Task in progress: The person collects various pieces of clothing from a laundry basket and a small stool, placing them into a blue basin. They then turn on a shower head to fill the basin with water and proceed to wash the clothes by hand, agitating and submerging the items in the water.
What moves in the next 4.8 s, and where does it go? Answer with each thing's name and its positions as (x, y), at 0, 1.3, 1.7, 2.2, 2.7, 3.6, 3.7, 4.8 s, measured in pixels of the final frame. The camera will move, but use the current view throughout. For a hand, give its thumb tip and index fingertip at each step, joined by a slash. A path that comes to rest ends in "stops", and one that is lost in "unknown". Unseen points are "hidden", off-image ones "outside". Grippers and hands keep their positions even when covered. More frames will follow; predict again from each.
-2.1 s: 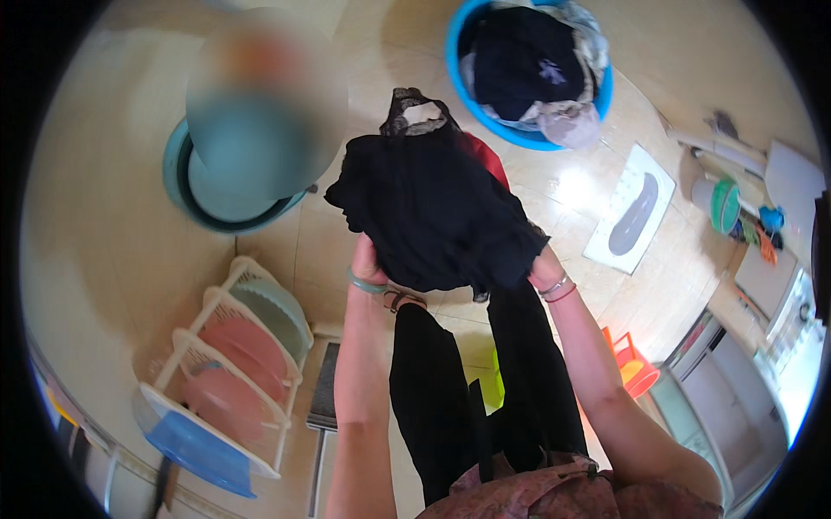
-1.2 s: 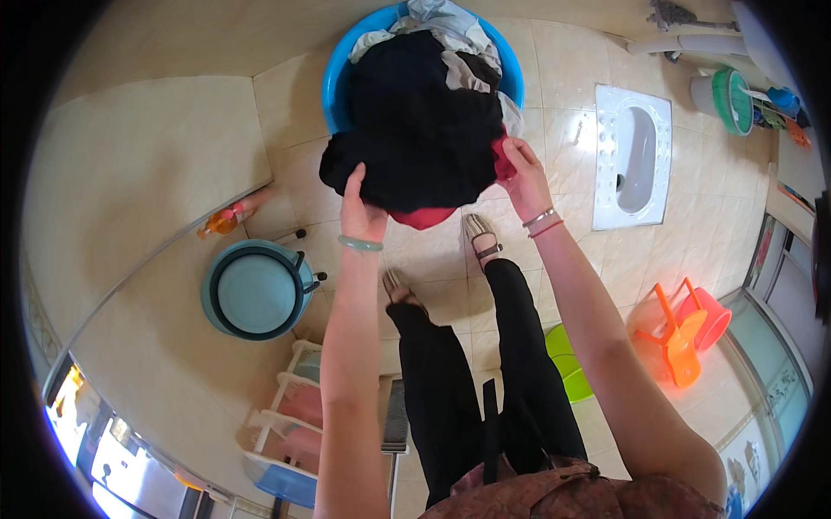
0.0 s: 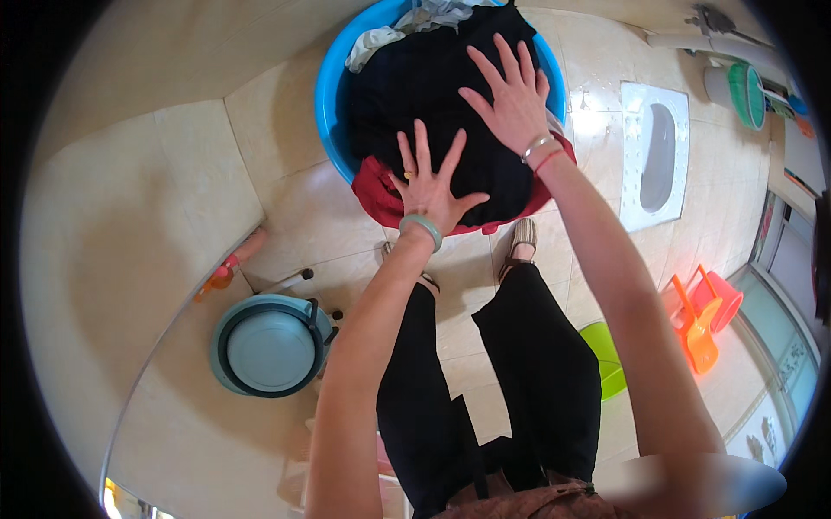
bundle of black and red clothes: (444, 140) (452, 149) (450, 151) (443, 146) (442, 152) (457, 157) (459, 159) (450, 163)
pile of mixed laundry: (415, 29) (437, 55) (437, 57) (432, 64) (425, 61) (441, 71) stops
left hand: (475, 197)/(459, 133) (414, 155)/(430, 125) (420, 155)/(424, 132) (466, 195)/(478, 176) (461, 162)/(466, 152) (421, 75)/(409, 65) (421, 75)/(410, 66) (409, 79)/(384, 65)
right hand: (467, 92)/(475, 52) (465, 108)/(478, 74) (476, 93)/(469, 67) (468, 98)/(472, 65) (465, 74)/(473, 61) (429, 61)/(437, 51) (429, 61)/(438, 52) (428, 42)/(437, 41)

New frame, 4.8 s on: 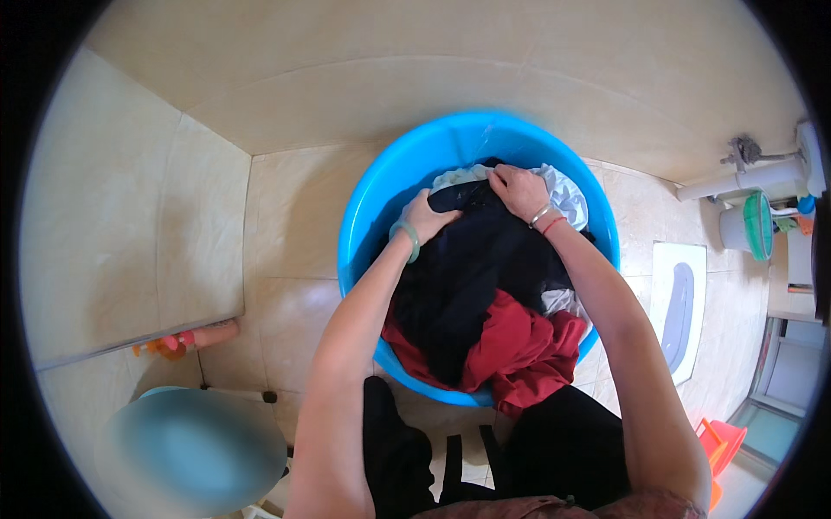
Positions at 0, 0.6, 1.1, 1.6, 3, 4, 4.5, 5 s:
bundle of black and red clothes: (478, 324) (481, 370) (473, 370) (471, 366) (476, 366) (470, 333) (458, 332) (458, 337)
pile of mixed laundry: (491, 218) (514, 278) (506, 266) (491, 259) (485, 261) (484, 231) (474, 233) (477, 234)
pale blue and white garment: hidden hidden hidden hidden hidden (485, 183) (465, 180) (462, 184)
left hand: (457, 215)/(433, 192) (487, 302)/(466, 256) (479, 289)/(470, 241) (368, 203)/(394, 179) (441, 227)/(431, 216) (439, 290)/(454, 245) (479, 262)/(468, 224) (468, 224)/(452, 217)
right hand: (490, 175)/(498, 178) (539, 305)/(547, 274) (528, 317)/(526, 265) (520, 219)/(531, 182) (497, 209)/(498, 193) (555, 271)/(561, 251) (496, 260)/(487, 219) (489, 224)/(495, 218)

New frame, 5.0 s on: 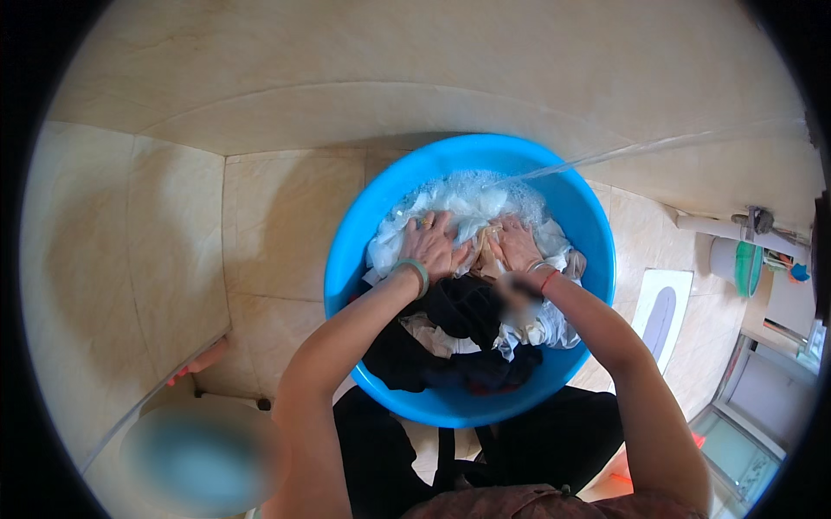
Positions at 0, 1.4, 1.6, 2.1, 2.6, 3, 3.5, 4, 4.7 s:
bundle of black and red clothes: (448, 357) (456, 359) (448, 352) (402, 347) stops
pile of mixed laundry: (474, 253) (501, 321) (492, 314) (514, 329) (486, 282) (489, 284) (556, 441) (556, 441) (492, 278)
pale blue and white garment: (465, 205) (467, 220) (467, 220) (467, 220) (474, 190) (480, 198) (523, 265) (477, 348) (471, 343)
left hand: (465, 245)/(448, 229) (466, 369)/(483, 312) (444, 345)/(479, 311) (463, 293)/(460, 264) (466, 205)/(437, 170) (457, 212)/(448, 196) (436, 277)/(429, 272) (473, 308)/(479, 275) (465, 229)/(462, 212)
right hand: (487, 240)/(492, 230) (494, 250)/(499, 210) (476, 296)/(487, 247) (512, 241)/(523, 202) (505, 211)/(517, 198) (513, 200)/(515, 194) (592, 303)/(595, 289) (501, 343)/(509, 314) (475, 226)/(475, 206)

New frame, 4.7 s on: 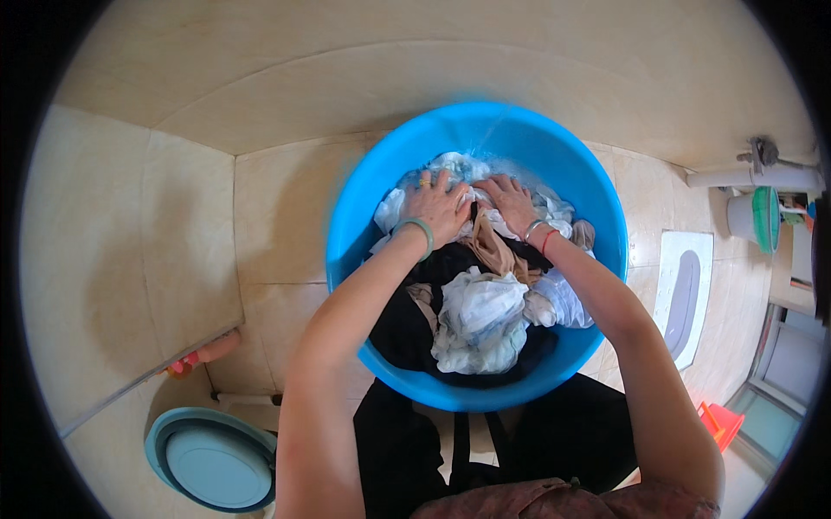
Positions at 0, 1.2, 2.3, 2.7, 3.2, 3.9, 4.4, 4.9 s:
pile of mixed laundry: (483, 234) (484, 233) (514, 283) (524, 284) (506, 254) (485, 214) (487, 232) (477, 263)
white garment: hidden (444, 188) (502, 232) (475, 218) (466, 220) (469, 208) (470, 221) (444, 188)
left hand: (463, 204)/(459, 190) (452, 236)/(429, 196) (441, 218)/(426, 186) (496, 201)/(488, 178) (450, 226)/(448, 200) (482, 199)/(475, 179) (475, 191)/(463, 195) (530, 293)/(521, 242)
right hand: (475, 203)/(473, 184) (489, 170)/(497, 166) (530, 272)/(521, 260) (493, 265)/(479, 258) (507, 255)/(501, 221) (499, 202)/(504, 190) (503, 197)/(511, 203) (503, 174)/(505, 173)

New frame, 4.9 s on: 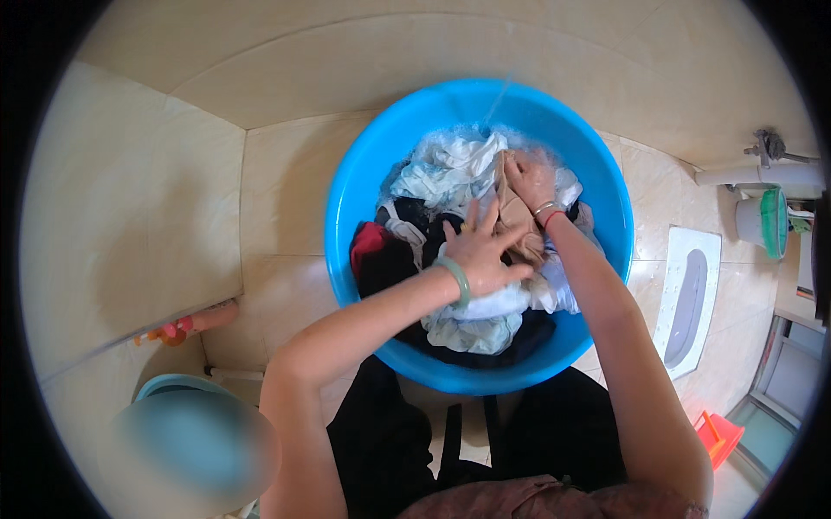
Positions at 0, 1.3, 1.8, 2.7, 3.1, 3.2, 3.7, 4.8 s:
bundle of black and red clothes: (387, 266) (387, 266) (387, 266) (399, 286) (385, 278) (382, 267) (278, 317) (380, 152)
pile of mixed laundry: (474, 227) (516, 265) (494, 263) (500, 255) (495, 258) (495, 255) (484, 237) (484, 238)
pale blue and white garment: (476, 318) (476, 318) (476, 318) (447, 300) (435, 299) (429, 292) (419, 298) (389, 294)
white garment: (452, 169) (487, 267) (493, 252) (508, 234) (502, 249) (497, 259) (485, 299) (454, 311)
left hand: (531, 274)/(525, 223) (437, 294)/(434, 288) (419, 213)/(418, 180) (427, 193)/(413, 166) (449, 184)/(439, 156) (455, 182)/(444, 154) (438, 237)/(436, 209) (464, 191)/(469, 160)
right hand: (511, 157)/(513, 157) (516, 346)/(513, 339) (538, 179)/(535, 174) (512, 180)/(512, 159) (512, 206)/(513, 193) (518, 199)/(522, 191) (553, 230)/(565, 227) (493, 197)/(487, 164)

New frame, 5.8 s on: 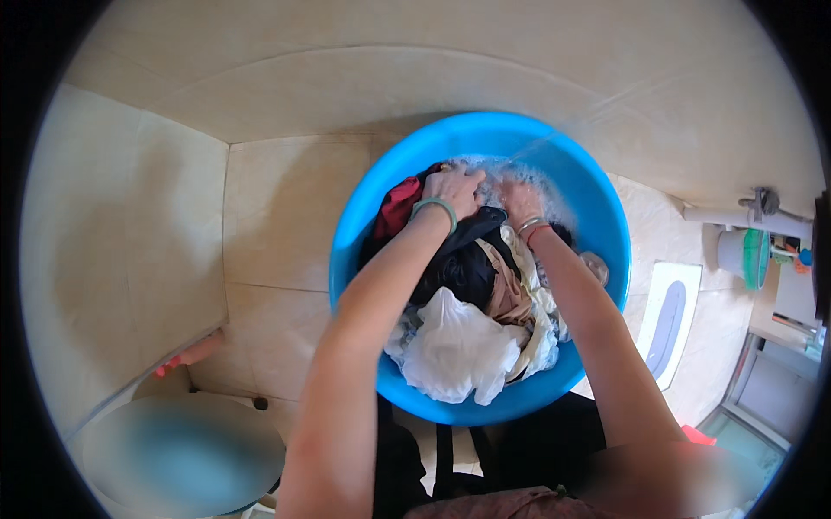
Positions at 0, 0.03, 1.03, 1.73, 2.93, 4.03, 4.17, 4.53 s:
bundle of black and red clothes: (400, 205) (398, 202) (481, 250) (481, 250) (557, 282) (466, 173) (466, 169) hidden
pile of mixed laundry: (478, 272) (477, 269) (497, 271) (504, 285) (527, 317) (489, 272) (491, 274) (479, 279)
left hand: (481, 198)/(485, 180) (482, 208)/(487, 188) (434, 253)/(455, 238) (455, 212)/(451, 186) (527, 370)/(550, 353) (482, 203)/(472, 187) (484, 194)/(472, 182) (473, 191)/(466, 176)
right hand: (498, 185)/(505, 179) (497, 181)/(505, 176) (555, 240)/(557, 221) (504, 317)/(519, 299) (586, 206)/(574, 188) (501, 195)/(510, 202) (502, 188)/(509, 199) (498, 187)/(501, 191)

